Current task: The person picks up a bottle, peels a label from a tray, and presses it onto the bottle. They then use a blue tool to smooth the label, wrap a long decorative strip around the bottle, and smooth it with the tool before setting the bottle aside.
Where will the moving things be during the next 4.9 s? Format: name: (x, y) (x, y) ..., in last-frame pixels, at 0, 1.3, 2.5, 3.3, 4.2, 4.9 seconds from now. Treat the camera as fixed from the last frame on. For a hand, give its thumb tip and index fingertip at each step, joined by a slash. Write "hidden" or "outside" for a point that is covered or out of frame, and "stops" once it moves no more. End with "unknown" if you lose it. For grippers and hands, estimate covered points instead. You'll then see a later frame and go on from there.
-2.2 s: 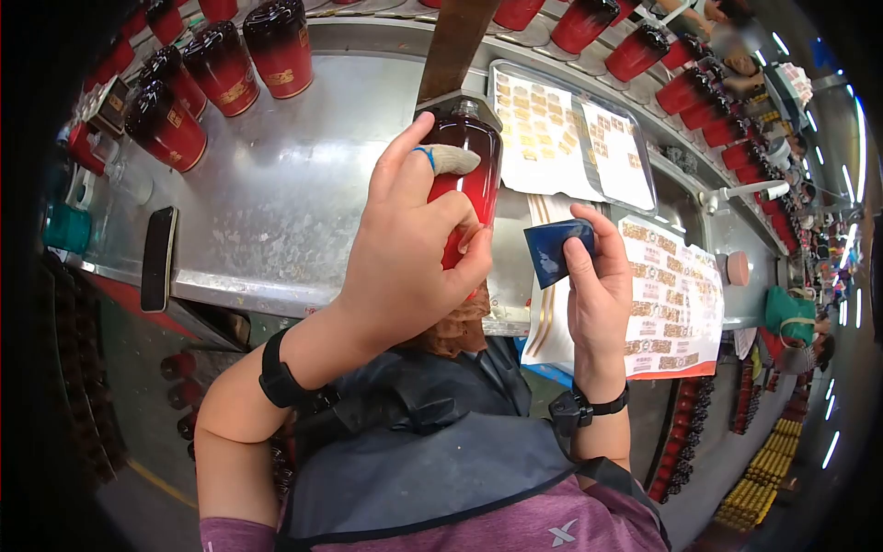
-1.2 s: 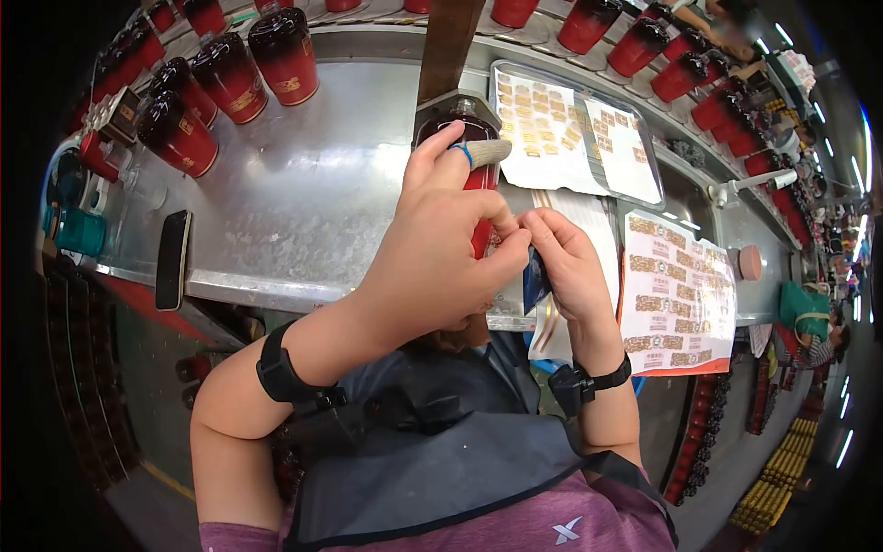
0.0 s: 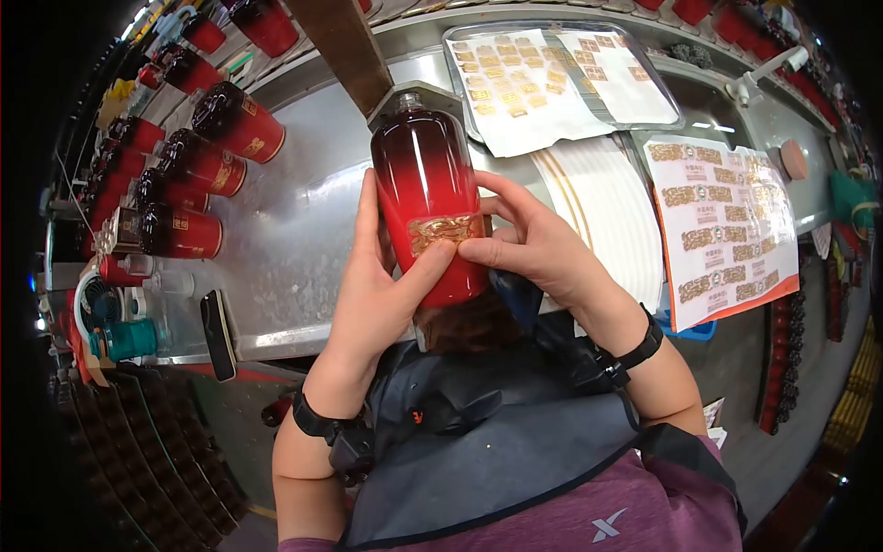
red and black bottle: (429, 201) (375, 217) (412, 212) (395, 217) (424, 195) (427, 197)
blue scraper: (516, 294) (389, 188) (537, 214) (439, 206) (527, 268) (522, 267)
gold decorative strip label: (447, 230) (400, 247) (455, 239) (423, 238) (432, 243) (434, 243)
left hand: (448, 245)/(377, 175) (422, 290)/(362, 198) (471, 292)/(365, 201) (426, 264)/(385, 230) (403, 249)/(392, 246) (395, 247)/(394, 244)
right hand: (465, 243)/(467, 178) (390, 184)/(368, 169) (498, 239)/(475, 237) (386, 195)/(359, 166) (452, 235)/(469, 151) (452, 231)/(463, 149)

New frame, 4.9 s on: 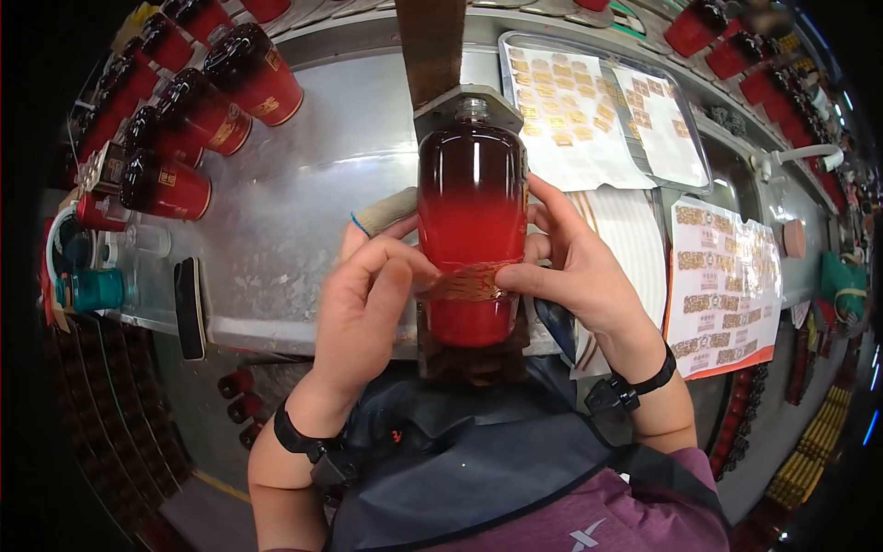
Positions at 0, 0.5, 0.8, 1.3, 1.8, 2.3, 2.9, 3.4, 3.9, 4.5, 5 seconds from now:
blue scraper: (556, 326) (555, 324) (553, 320) (546, 322) (533, 344) (543, 328) (538, 327) (538, 326) (521, 332) (526, 334) (532, 336)
left hand: (427, 278)/(425, 274) (436, 274)/(426, 271) (435, 273)/(422, 269) (424, 270)/(426, 222) (447, 281)/(445, 218) (442, 282)/(415, 208) (440, 274)/(418, 198) (450, 278)/(420, 195) (434, 280)/(415, 197) (431, 277)/(416, 196) (451, 286)/(414, 189)
right hand: (497, 277)/(515, 178) (497, 276)/(518, 178) (496, 274)/(518, 179) (496, 273)/(514, 184) (473, 285)/(497, 205) (493, 281)/(490, 206) (490, 284)/(489, 210) (489, 283)/(489, 208) (456, 279)/(488, 187) (464, 280)/(494, 190) (471, 286)/(499, 189)

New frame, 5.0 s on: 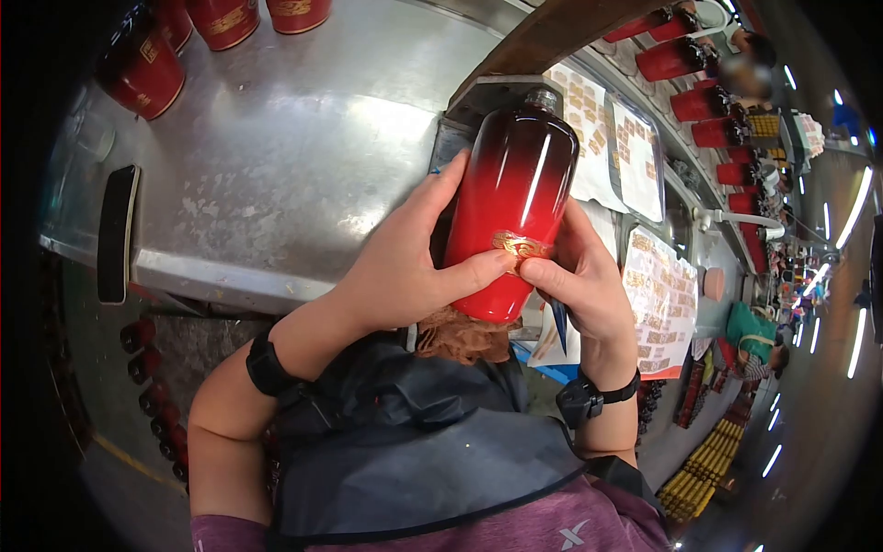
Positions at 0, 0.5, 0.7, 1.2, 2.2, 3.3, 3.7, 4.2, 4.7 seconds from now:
blue scraper: (559, 320) (572, 275) (598, 249) (526, 262) (524, 297) (531, 285) (524, 295) (591, 272) (535, 281)
gold decorative strip label: (521, 248) (518, 256) (519, 256) (500, 257) (522, 251) (529, 245) (527, 248) (518, 256) (503, 250)
left hand: (502, 261)/(466, 154) (500, 295)/(460, 155) (500, 338)/(469, 150) (496, 325)/(470, 153) (491, 333)/(480, 167) (485, 322)/(498, 197) (485, 320)/(497, 195) (462, 318)/(472, 176) (453, 310)/(466, 163)
right hand: (523, 265)/(539, 182) (586, 227)/(559, 194) (595, 260)/(613, 208) (543, 329)/(527, 279) (546, 332)/(531, 301) (543, 332)/(520, 298) (545, 329)/(528, 297) (586, 282)/(598, 258) (562, 318)/(557, 283)

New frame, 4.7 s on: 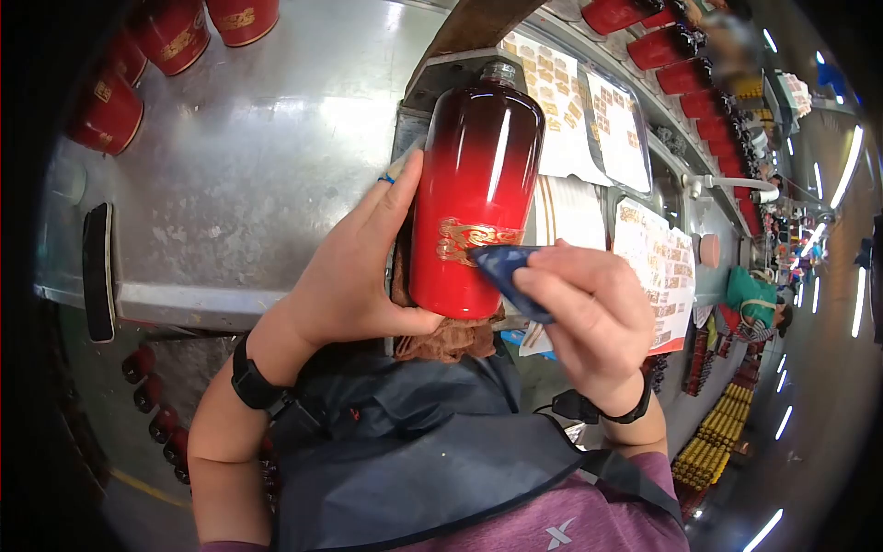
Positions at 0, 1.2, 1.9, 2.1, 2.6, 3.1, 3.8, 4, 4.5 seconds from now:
blue scraper: (506, 273) (530, 299) (514, 258) (496, 261) (492, 289) (528, 275) (495, 262) (493, 261) (453, 324)
gold decorative strip label: (472, 241) (469, 245) (456, 243) (447, 242) (469, 242) (465, 243) (446, 242) (443, 240) (462, 245)
left hand: (428, 310)/(422, 153) (461, 306)/(436, 140) (456, 306)/(440, 138) (457, 308)/(437, 141) (448, 304)/(433, 142) (444, 307)/(428, 139) stops
right hand: (541, 310)/(529, 274) (553, 335)/(554, 301) (540, 313)/(530, 264) (524, 323)/(505, 276) (525, 346)/(504, 313) (549, 312)/(538, 278) (528, 312)/(518, 272) (528, 315)/(515, 274) (506, 347)/(483, 324)

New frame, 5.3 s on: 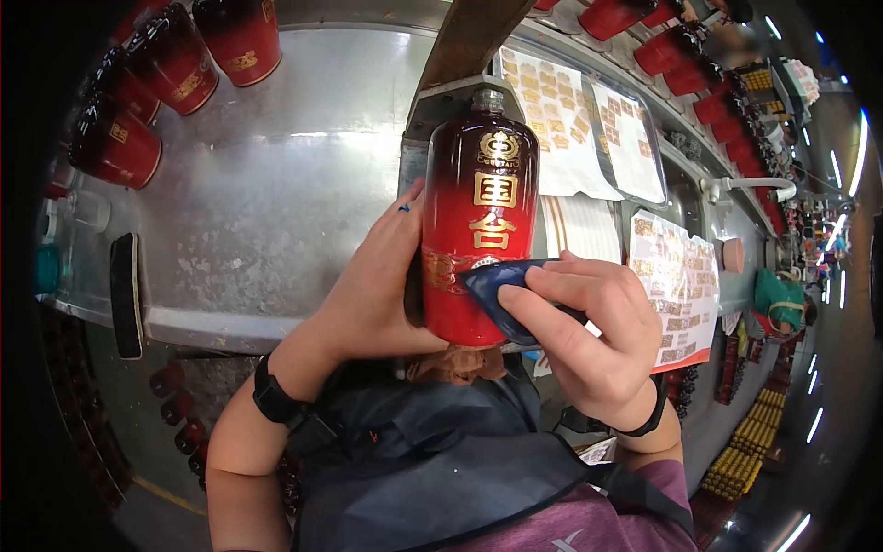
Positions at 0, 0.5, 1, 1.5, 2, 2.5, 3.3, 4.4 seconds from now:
blue scraper: (497, 288) (477, 296) (579, 262) (499, 302) (496, 293) (463, 304) (435, 371) (513, 307)
gold decorative strip label: (447, 272) (447, 267) (469, 271) (460, 270) (453, 271) (466, 267) (470, 274) (456, 269)
left hand: (468, 331)/(458, 185) (457, 318)/(443, 187) (454, 328)/(456, 196) (454, 319)/(432, 178) (456, 333)/(424, 193) (451, 332)/(434, 206) (452, 326)/(443, 207) (435, 329)/(437, 196)
right hand: (531, 339)/(509, 303) (523, 345)/(500, 313) (571, 272)/(576, 250) (534, 348)/(513, 316) (525, 343)/(496, 304) (524, 338)/(488, 292) (489, 380)/(447, 352) (547, 336)/(547, 301)

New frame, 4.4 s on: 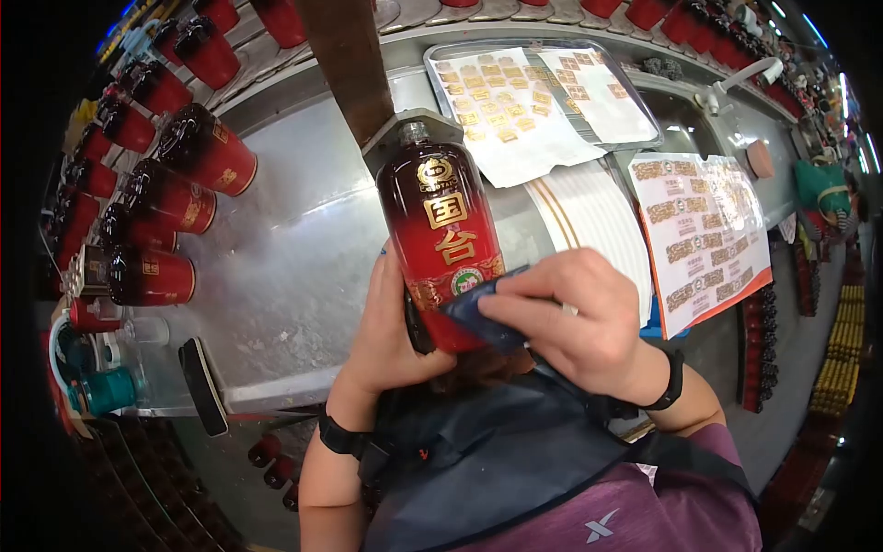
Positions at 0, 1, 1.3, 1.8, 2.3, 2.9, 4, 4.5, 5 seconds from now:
red and black bottle: (443, 237) (422, 261) (449, 246) (443, 249) (407, 250) (432, 240) (430, 250) (434, 248) hidden
blue scraper: (476, 309) (684, 271) (746, 299) (756, 266) (758, 261) (711, 296) (533, 376) (540, 365) (543, 363)
gold decorative strip label: (448, 286) (430, 287) (461, 274) (446, 277) (415, 278) (441, 276) (443, 290) (446, 289) hidden
left hand: (450, 343)/(407, 231) (435, 343)/(351, 266) (448, 335)/(448, 282) (458, 330)/(383, 254) (434, 327)/(356, 266) (464, 333)/(387, 254) (463, 327)/(378, 240) (467, 333)/(381, 241) unknown
right hand: (526, 324)/(501, 295) (690, 258)/(675, 235) (760, 262)/(744, 274) (759, 240)/(765, 243) (761, 234)/(765, 241) (696, 255)/(701, 250) (493, 321)/(502, 315) (494, 310)/(502, 311) (494, 312)/(499, 309)

